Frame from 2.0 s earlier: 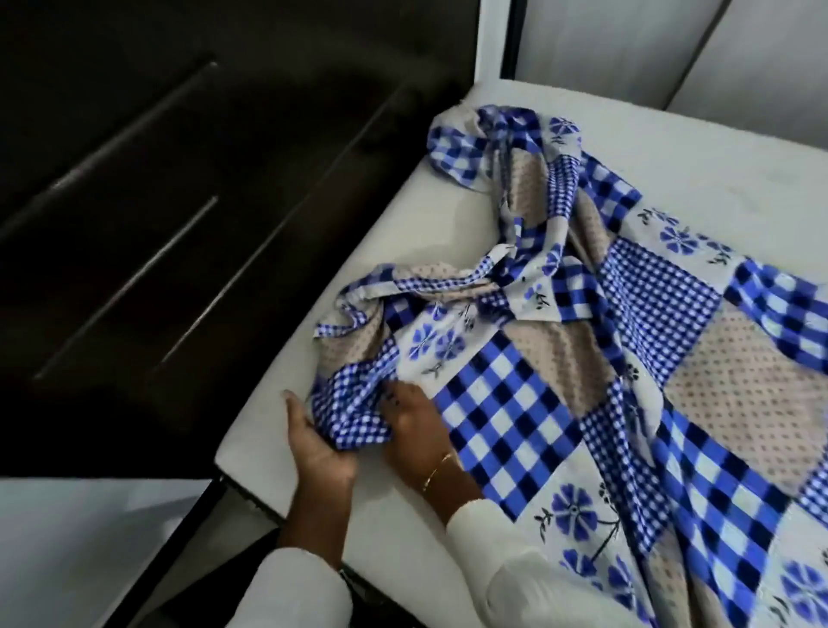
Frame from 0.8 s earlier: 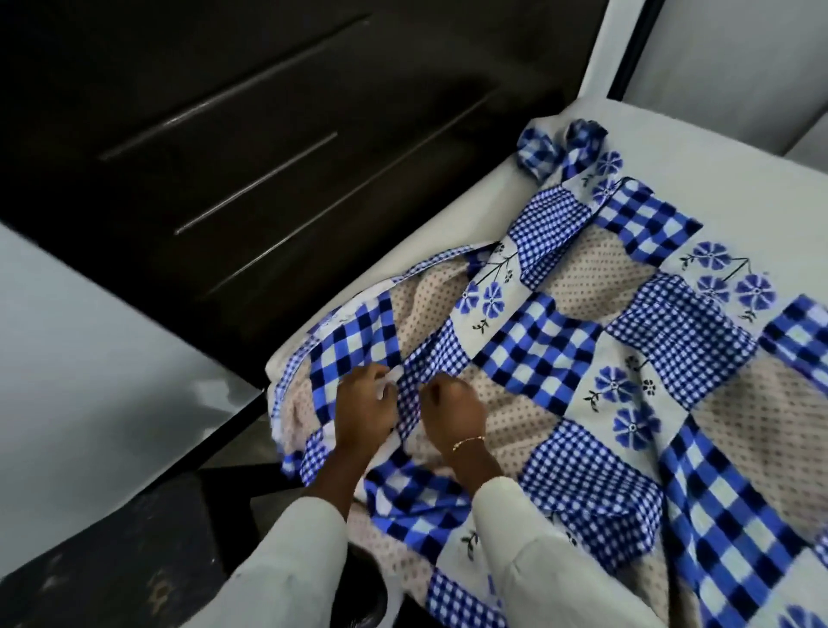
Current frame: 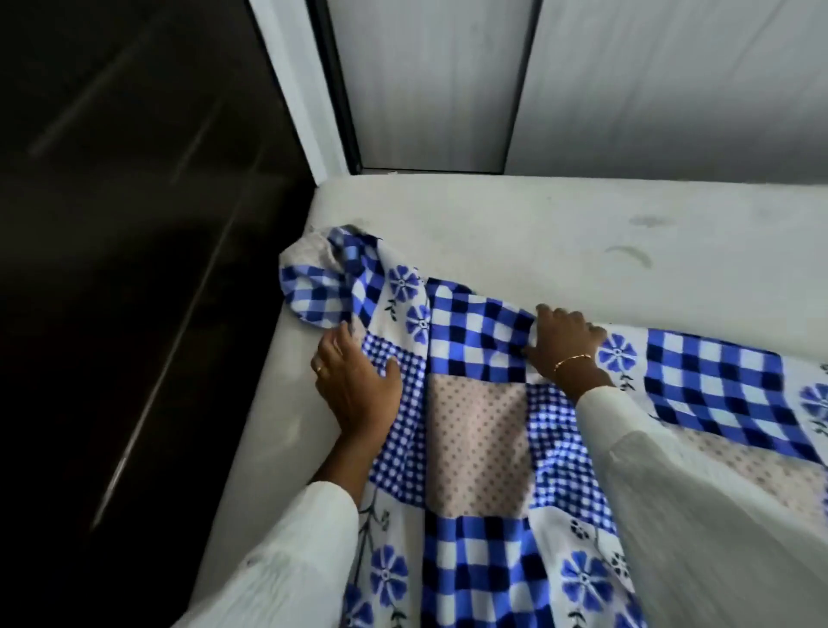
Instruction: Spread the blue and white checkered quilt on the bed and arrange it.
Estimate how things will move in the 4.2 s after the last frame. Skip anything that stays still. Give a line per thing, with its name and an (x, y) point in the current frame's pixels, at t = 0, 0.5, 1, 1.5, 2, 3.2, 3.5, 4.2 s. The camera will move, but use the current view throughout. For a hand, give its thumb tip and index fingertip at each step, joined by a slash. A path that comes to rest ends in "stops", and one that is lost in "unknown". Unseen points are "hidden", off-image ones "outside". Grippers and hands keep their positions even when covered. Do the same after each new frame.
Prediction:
blue and white checkered quilt: (492, 466) (560, 523) (611, 421) (598, 231) (564, 324) (518, 301) (513, 280) (501, 284)
left hand: (392, 360)/(349, 331) (467, 408)/(498, 369) (507, 229)/(514, 242) (619, 9)/outside (393, 231)/(386, 217) (329, 259)/(326, 267) (368, 187)/(388, 194) (323, 205)/(295, 189)
right hand: (528, 343)/(537, 312) (557, 440)/(561, 386) (664, 269)/(648, 274) (668, 90)/(666, 79) (503, 203)/(499, 199) (395, 257)/(385, 221) (418, 249)/(407, 208) (397, 265)/(392, 218)

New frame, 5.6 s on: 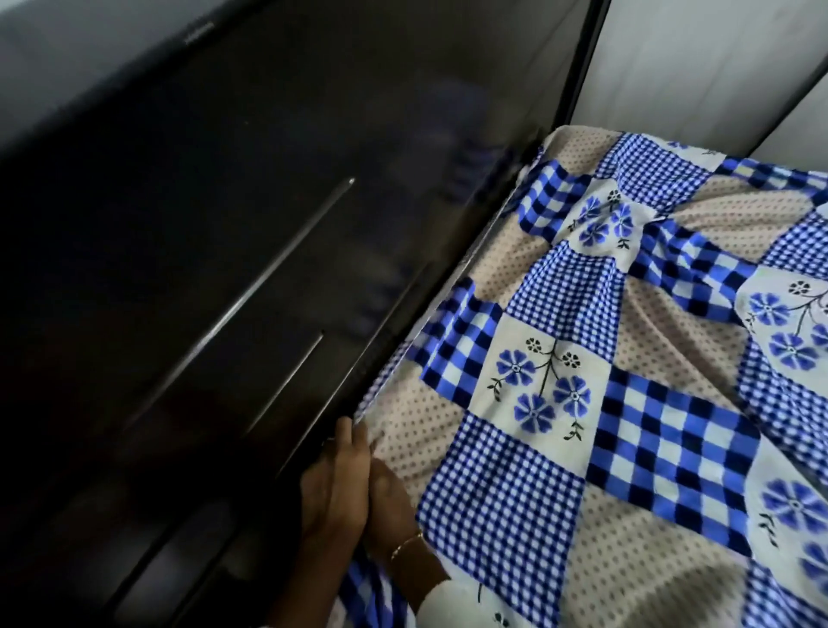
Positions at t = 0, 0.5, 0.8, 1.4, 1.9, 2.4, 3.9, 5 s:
blue and white checkered quilt: hidden (607, 464) (619, 524) (715, 603) outside outside outside outside

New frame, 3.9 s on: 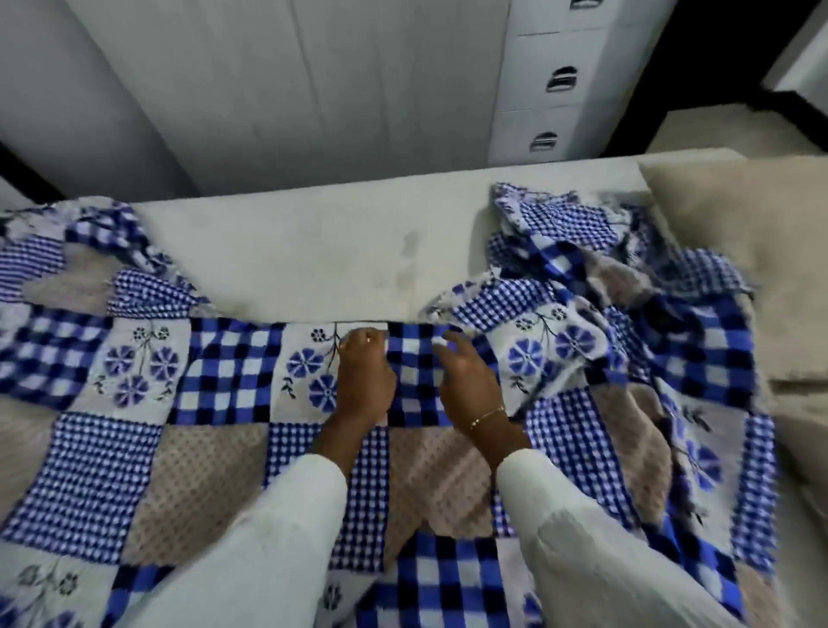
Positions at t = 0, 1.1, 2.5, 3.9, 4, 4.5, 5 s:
blue and white checkered quilt: (414, 440) (382, 447) (366, 371) (304, 361) (300, 357) (298, 354) (261, 354)
left hand: (372, 354)/(379, 334) (286, 337)/(279, 342) (303, 272)/(298, 272) (173, 208)/(169, 209) (177, 207)/(167, 210) (222, 199)/(219, 190) (277, 258)/(263, 228)
right hand: (457, 369)/(440, 340) (394, 296)/(398, 318) (401, 224)/(404, 211) (282, 218)/(260, 192) (278, 215)/(264, 195) (276, 191)/(273, 174) (267, 210)/(274, 186)

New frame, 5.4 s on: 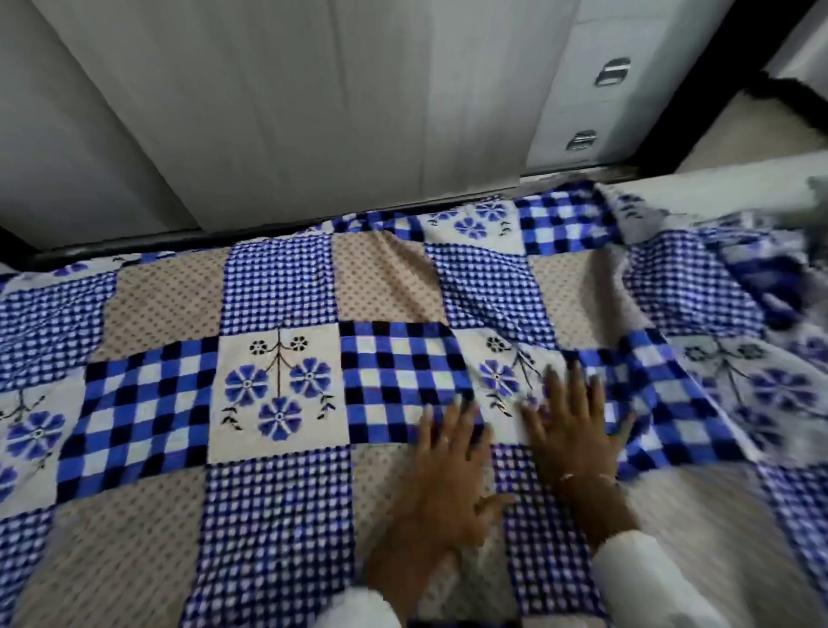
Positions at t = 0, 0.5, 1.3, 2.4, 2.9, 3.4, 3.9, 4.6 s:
blue and white checkered quilt: (375, 414) (461, 456) (480, 485) (545, 567) (562, 519) (562, 519) (562, 519) (663, 497)
left hand: (514, 485)/(477, 435) outside outside outside outside outside outside outside
right hand: (522, 399)/(548, 370) (800, 595)/(785, 547) outside outside outside outside outside outside

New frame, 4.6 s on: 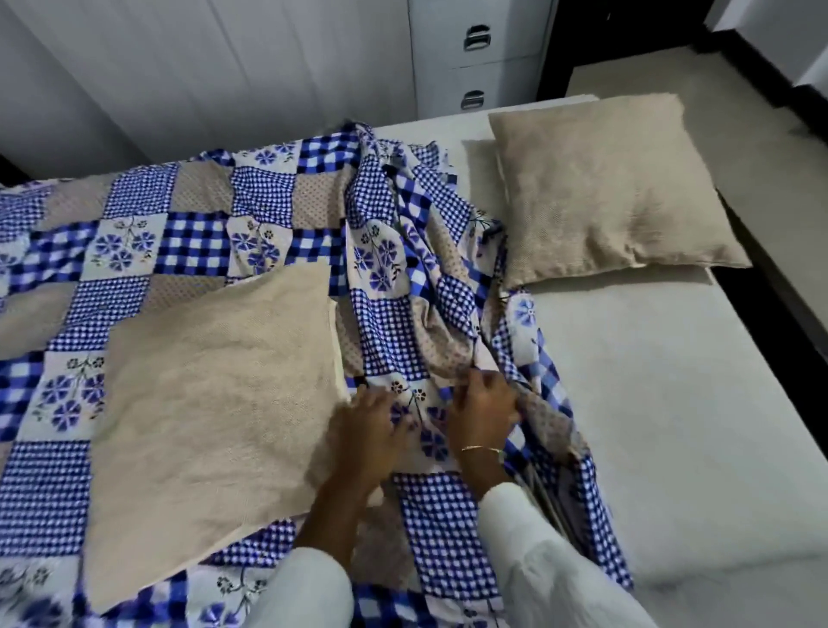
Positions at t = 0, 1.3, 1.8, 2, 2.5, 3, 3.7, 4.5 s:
blue and white checkered quilt: (369, 330) (546, 422) (546, 414) (521, 360) (521, 360) (521, 360) (399, 279) (486, 246)
beige square cushion: (608, 188) (608, 188) (608, 188) (608, 188) (601, 196) (424, 169) (249, 251) (249, 251)
left hand: (409, 411)/(397, 384) outside (781, 436)/(773, 430) (688, 333)/(682, 332) (561, 233)/(554, 238) (369, 188)/(366, 188) (368, 269)/(375, 284) (591, 188)/(574, 179)
right hand: (456, 399)/(466, 386) outside (782, 439)/(781, 425) (683, 345)/(684, 343) (607, 224)/(581, 237) (417, 204)/(403, 209) (420, 232)/(422, 246) (585, 168)/(585, 156)

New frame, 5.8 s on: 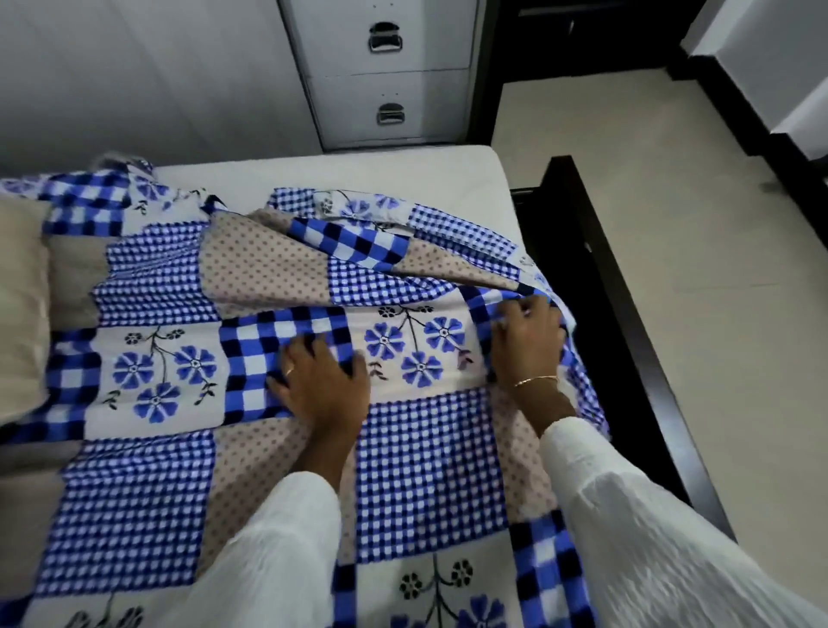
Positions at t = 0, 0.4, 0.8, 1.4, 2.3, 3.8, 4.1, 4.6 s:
blue and white checkered quilt: (304, 388) (257, 327) (181, 316) (203, 251) (305, 275) (347, 263) (355, 255) (369, 260)
left hand: (359, 348)/(313, 336) (335, 349)/(283, 280) (252, 313)/(237, 293) (347, 329)/(310, 275) (368, 300)/(328, 233) (509, 309)/(500, 250) stops
right hand: (503, 329)/(508, 324) (312, 254)/(304, 236) (213, 221)/(222, 226) (292, 115)/(295, 113) (445, 168)/(467, 149) (489, 156)/(483, 153) (498, 123)/(485, 143) (576, 160)/(581, 154)

